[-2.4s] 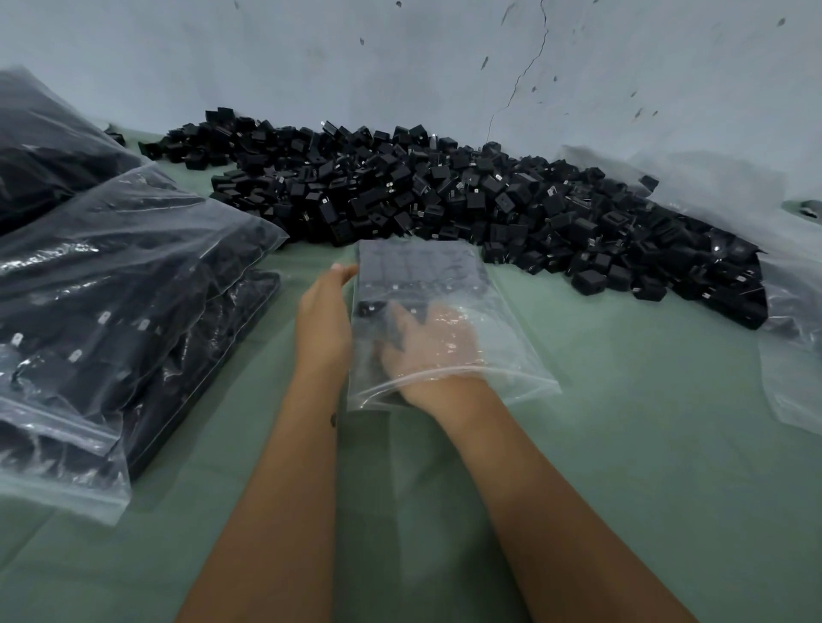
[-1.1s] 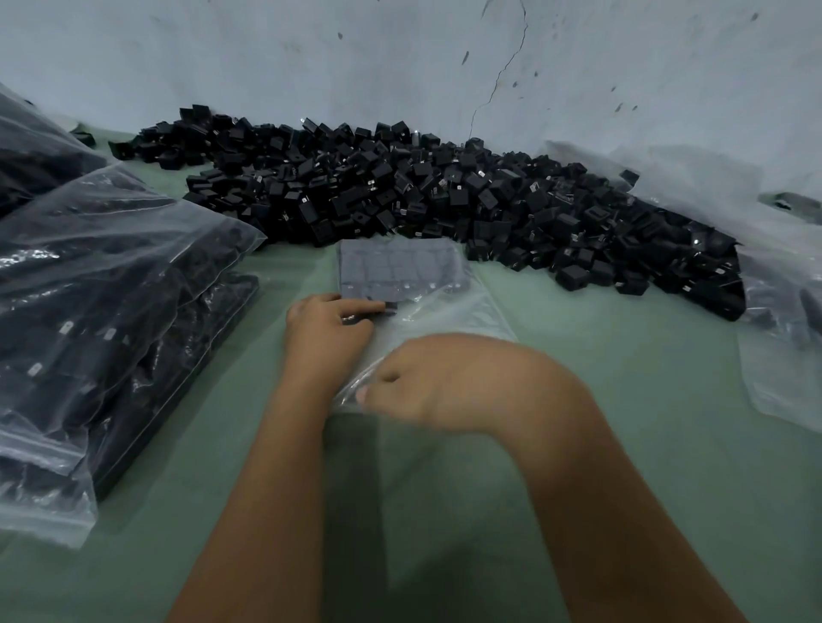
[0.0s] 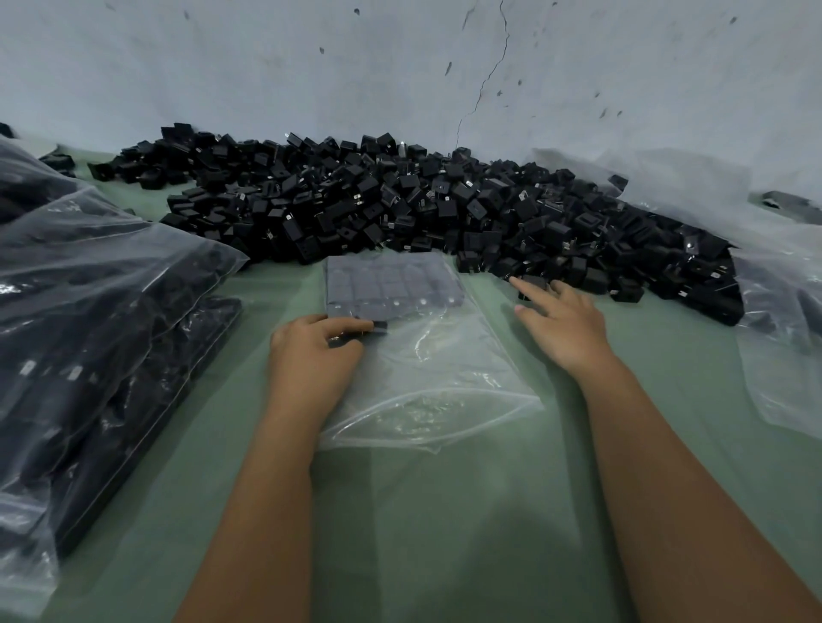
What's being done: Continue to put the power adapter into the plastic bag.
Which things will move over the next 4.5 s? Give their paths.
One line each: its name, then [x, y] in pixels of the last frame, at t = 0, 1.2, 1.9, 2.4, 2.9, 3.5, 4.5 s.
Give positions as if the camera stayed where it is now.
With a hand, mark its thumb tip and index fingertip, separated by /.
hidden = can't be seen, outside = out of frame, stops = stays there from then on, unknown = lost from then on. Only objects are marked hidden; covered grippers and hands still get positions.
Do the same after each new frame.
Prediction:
clear zip bag of adapters: [411, 349] [396, 322] [407, 346] stops
black power adapter: [534, 290] [397, 350] [420, 378] [413, 357] [417, 343] [401, 327] [401, 325]
left hand: [351, 343]/[374, 316] [384, 341]/[389, 343] [418, 376]/[428, 361] [281, 290]/[328, 303] [297, 296]/[334, 305] [296, 299]/[330, 305] [391, 354]/[409, 333]
right hand: [519, 305]/[511, 278] [397, 397]/[381, 361] [420, 371]/[411, 374] [411, 377]/[405, 346] [406, 380]/[400, 368] [382, 363]/[391, 319] [477, 234]/[454, 251]

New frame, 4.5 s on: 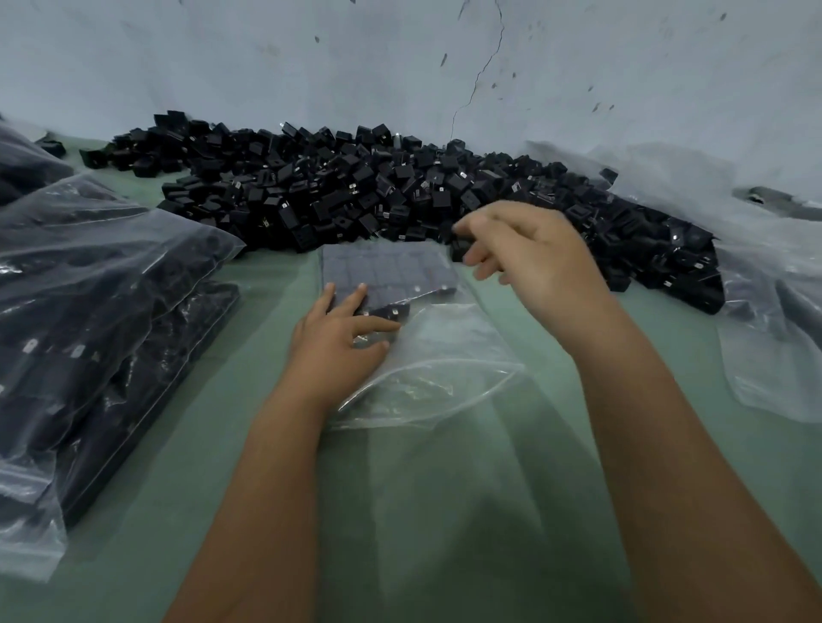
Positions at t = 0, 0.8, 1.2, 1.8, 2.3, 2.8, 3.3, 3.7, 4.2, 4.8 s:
black power adapter: hidden [571, 284] [564, 298] [481, 331] [416, 369] [413, 347] [418, 340] [427, 332] [424, 310] [422, 307]
left hand: [386, 339]/[405, 318] [387, 339]/[408, 317] [388, 338]/[407, 320] [433, 383]/[448, 345] [427, 348]/[434, 338] [328, 268]/[372, 292] [276, 273]/[320, 282] [295, 278]/[334, 289] [332, 280]/[357, 294] [395, 353]/[408, 349]
right hand: [470, 219]/[448, 236] [556, 290]/[575, 252] [558, 306]/[553, 263] [466, 345]/[475, 316] [406, 362]/[408, 349] [398, 375]/[407, 380] [405, 378]/[428, 407] [409, 354]/[424, 387] [394, 340]/[404, 333] [502, 246]/[489, 273]

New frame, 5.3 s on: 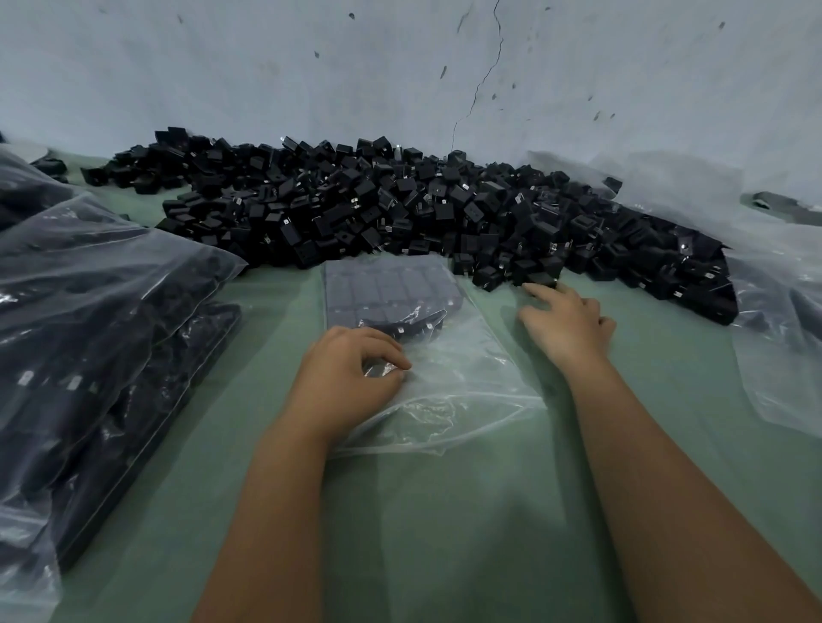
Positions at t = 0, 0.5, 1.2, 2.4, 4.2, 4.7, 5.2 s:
clear zip bag of adapters: [411, 352] [411, 352] [411, 352] [408, 347] [408, 333] [415, 336] [417, 351]
black power adapter: [542, 281] [526, 289] [528, 293] [424, 385] [456, 312] [460, 300] [460, 300]
left hand: [401, 368]/[412, 365] [401, 368]/[412, 366] [401, 368]/[412, 365] [420, 352]/[425, 350] [474, 390]/[482, 380] [460, 356]/[473, 374] [480, 300]/[477, 266]
right hand: [530, 309]/[523, 285] [547, 306]/[534, 288] [540, 300]/[528, 287] [449, 392]/[436, 375] [540, 460]/[504, 432] [419, 413]/[420, 407] [512, 264]/[502, 283]

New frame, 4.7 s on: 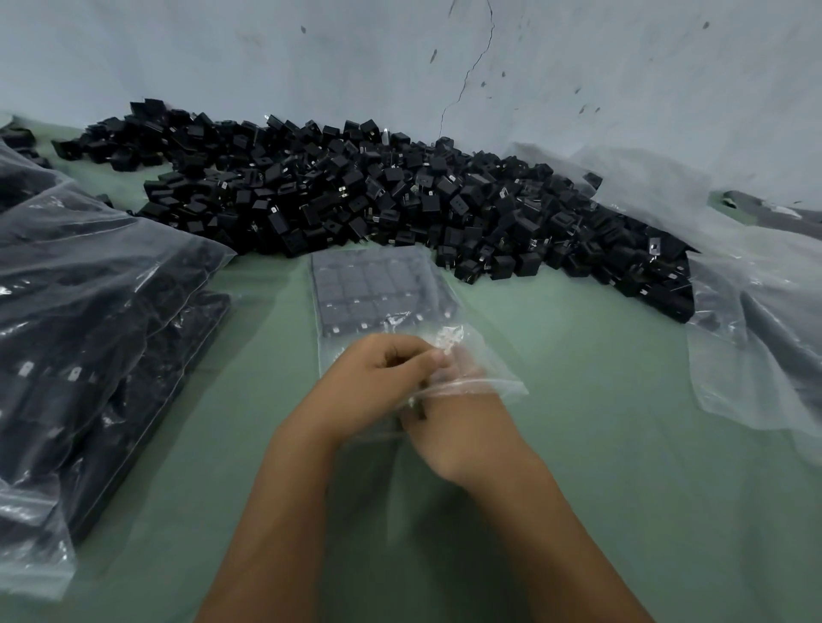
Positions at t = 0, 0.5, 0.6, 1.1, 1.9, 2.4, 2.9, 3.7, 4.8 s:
clear zip bag of adapters: [401, 334] [401, 343] [399, 346] [399, 346] [403, 348] [390, 323] [399, 317] [392, 314] [393, 321]
bunch of black power adapters: hidden hidden hidden [428, 227] [514, 286] stops
black power adapter: hidden hidden hidden hidden hidden hidden [499, 320] [378, 375] [337, 335]
left hand: [441, 353]/[453, 369] [462, 296]/[460, 263] [467, 311]/[460, 271] [462, 309]/[452, 270] [413, 292]/[405, 263] [407, 305]/[403, 264] [395, 332]/[403, 308] [365, 364]/[377, 358] [312, 346]/[315, 323]
right hand: [403, 403]/[404, 396] [492, 268]/[482, 285] [480, 264]/[468, 263] [399, 228]/[386, 227] [473, 277]/[478, 288] [413, 300]/[414, 259] [487, 324]/[488, 294] [374, 396]/[381, 351] [341, 371]/[334, 354]

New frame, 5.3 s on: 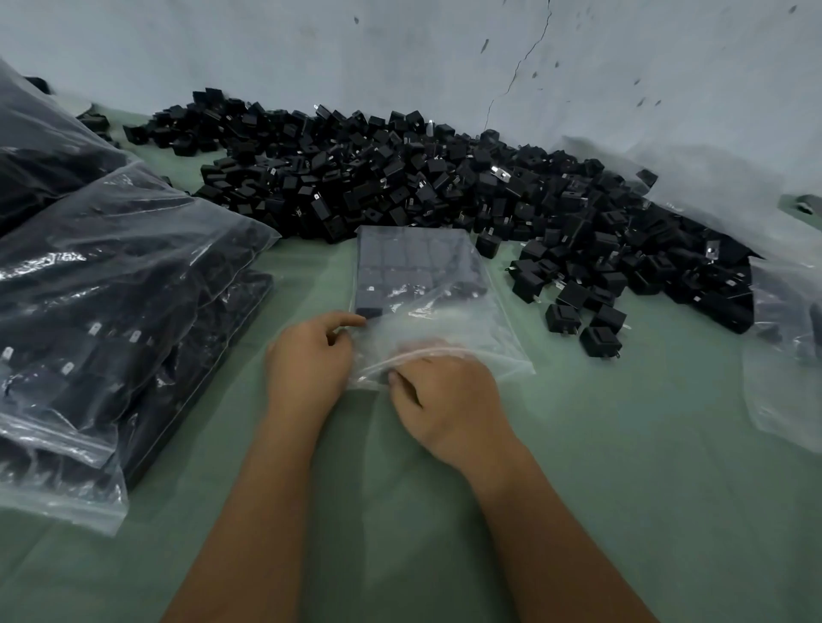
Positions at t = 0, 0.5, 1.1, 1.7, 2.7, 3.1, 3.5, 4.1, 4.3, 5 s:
black power adapter: [600, 340] [594, 341] [504, 330] [421, 360] [401, 330] [393, 321] [394, 317] [397, 307] stops
black power adapter: [563, 319] [563, 319] [563, 319] [563, 319] [563, 319] [563, 319] [563, 319] [558, 325] [557, 326] [413, 361]
left hand: [340, 337]/[366, 321] [379, 325]/[391, 306] [406, 339]/[416, 333] [413, 341]/[420, 332] [363, 303]/[372, 289] [364, 306]/[371, 289] [379, 319]/[387, 296] [407, 334]/[416, 323] [436, 356]/[433, 339] [392, 319]/[403, 321]
right hand: [393, 369]/[394, 378] [589, 344]/[602, 320] [482, 343]/[504, 310] [408, 360]/[419, 356] [394, 354]/[398, 339] [394, 355]/[393, 329] [394, 358]/[393, 318] [554, 326]/[549, 301] [546, 328]/[551, 303] [405, 355]/[418, 345]

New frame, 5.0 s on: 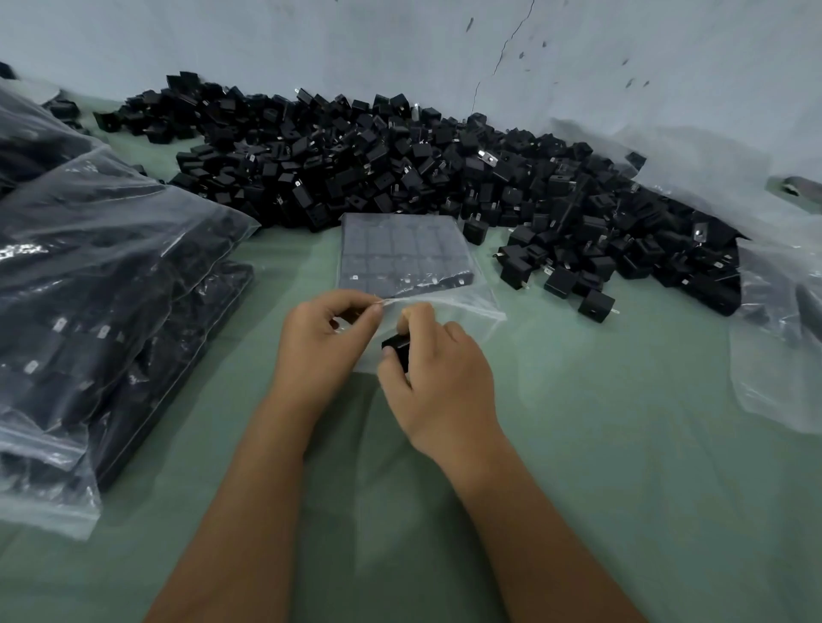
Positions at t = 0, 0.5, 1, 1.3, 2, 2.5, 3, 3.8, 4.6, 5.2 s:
black power adapter: [397, 351] [398, 352] [408, 335] [410, 344] [410, 316] [409, 302] [407, 291] stops
black power adapter: [596, 306] [596, 306] [596, 306] [596, 306] [596, 306] [596, 306] [553, 315] [457, 336] [418, 339] [435, 306]
left hand: [376, 308]/[387, 310] [381, 329]/[393, 324] [394, 324]/[398, 317] [400, 330]/[404, 323] [403, 344]/[405, 340] [404, 344]/[405, 349] [393, 349]/[394, 353] [397, 328]/[395, 339] [399, 317]/[406, 322] [402, 328]/[409, 329]
right hand: [389, 344]/[402, 334] [404, 341]/[407, 343] [398, 354]/[403, 352] [400, 358]/[411, 352] [397, 338]/[398, 325] [399, 340]/[401, 325] [543, 278]/[538, 258] [440, 341]/[466, 305] [401, 379]/[403, 358] [408, 336]/[422, 348]

